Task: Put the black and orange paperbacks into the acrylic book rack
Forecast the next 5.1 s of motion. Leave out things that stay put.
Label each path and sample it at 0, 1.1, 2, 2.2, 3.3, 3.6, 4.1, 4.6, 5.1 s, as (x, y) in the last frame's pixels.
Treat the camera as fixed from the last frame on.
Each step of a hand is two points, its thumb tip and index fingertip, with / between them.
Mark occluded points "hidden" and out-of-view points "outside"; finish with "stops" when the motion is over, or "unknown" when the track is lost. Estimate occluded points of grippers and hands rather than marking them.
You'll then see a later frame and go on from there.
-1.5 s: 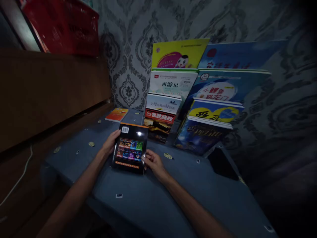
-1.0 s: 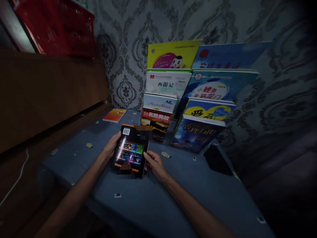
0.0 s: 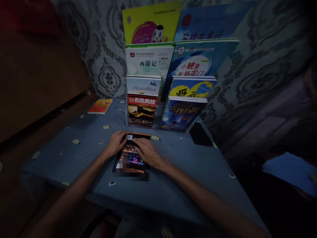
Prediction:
right hand: (136, 147)/(130, 141) (147, 153)/(143, 146) (147, 181)/(138, 177) (145, 177)/(136, 173) (116, 180)/(108, 178) (138, 152)/(131, 149) (148, 145)/(143, 141) (141, 165)/(135, 163) (143, 159)/(139, 159)

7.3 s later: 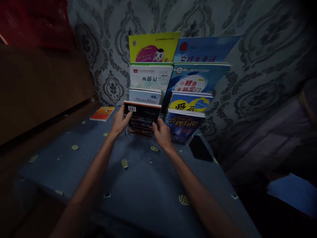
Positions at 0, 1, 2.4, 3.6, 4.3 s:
left hand: (132, 110)/(131, 105) (132, 117)/(131, 113) stops
right hand: (153, 122)/(152, 124) (151, 129)/(154, 121) (154, 130)/(154, 119) (153, 124)/(156, 112) (148, 129)/(146, 125)

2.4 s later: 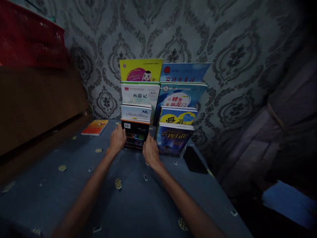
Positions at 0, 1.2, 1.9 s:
right hand: (147, 144)/(147, 132) (146, 138)/(148, 126) (142, 143)/(140, 139)

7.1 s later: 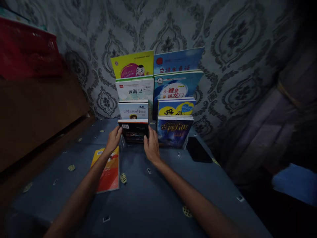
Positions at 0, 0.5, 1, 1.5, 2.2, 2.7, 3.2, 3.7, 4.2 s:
orange paperback book: (105, 169) (105, 169) (105, 169) (105, 169) (105, 169) (105, 169) (105, 169) (103, 170) (111, 180)
left hand: (121, 128)/(124, 132) (123, 124)/(124, 128) (123, 124)/(119, 115) (124, 124)/(125, 116) (123, 123)/(126, 115) (123, 124)/(127, 115) (114, 130)/(117, 117) (105, 152)/(106, 149) (114, 157)/(115, 155)
right hand: (146, 136)/(147, 125) (145, 134)/(148, 121) (145, 133)/(147, 121) (145, 132)/(148, 117) (143, 124)/(139, 115) (144, 124)/(139, 118) (144, 124)/(138, 119) (143, 126)/(139, 117) (142, 131)/(135, 120)

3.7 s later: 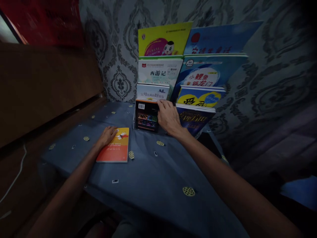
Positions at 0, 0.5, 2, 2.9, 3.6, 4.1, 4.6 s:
orange paperback book: (115, 145) (122, 154) (148, 162) (147, 162) (144, 161) stops
left hand: (117, 130)/(118, 129) (125, 136)/(126, 135) (140, 135)/(142, 133) (105, 134)/(103, 132) (149, 195)/(154, 171) (144, 180)/(152, 173) (142, 178)/(151, 174)
right hand: (159, 111)/(156, 101) (158, 115)/(153, 104) (171, 154)/(171, 146) (171, 161)/(167, 151) (165, 149)/(162, 145) (163, 152)/(159, 149) (156, 162)/(152, 160)

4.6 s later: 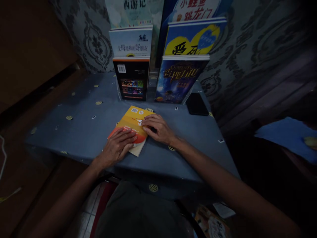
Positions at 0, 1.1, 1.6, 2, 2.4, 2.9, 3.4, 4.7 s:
orange paperback book: (131, 129) (130, 128) (127, 127) (123, 128) (123, 127) (123, 128) (125, 126) (133, 129)
left hand: (130, 143)/(139, 139) (128, 148)/(128, 136) (123, 144)/(124, 131) (139, 142)/(137, 131) (137, 135)/(137, 131) (135, 142)/(136, 130) (118, 142)/(117, 130) (121, 125)/(122, 121)
right hand: (144, 127)/(139, 127) (152, 118)/(148, 120) (148, 122)/(144, 124) (148, 121)/(143, 121) (145, 124)/(141, 126) (141, 144)/(138, 132) (147, 130)/(141, 126) (153, 119)/(147, 117)

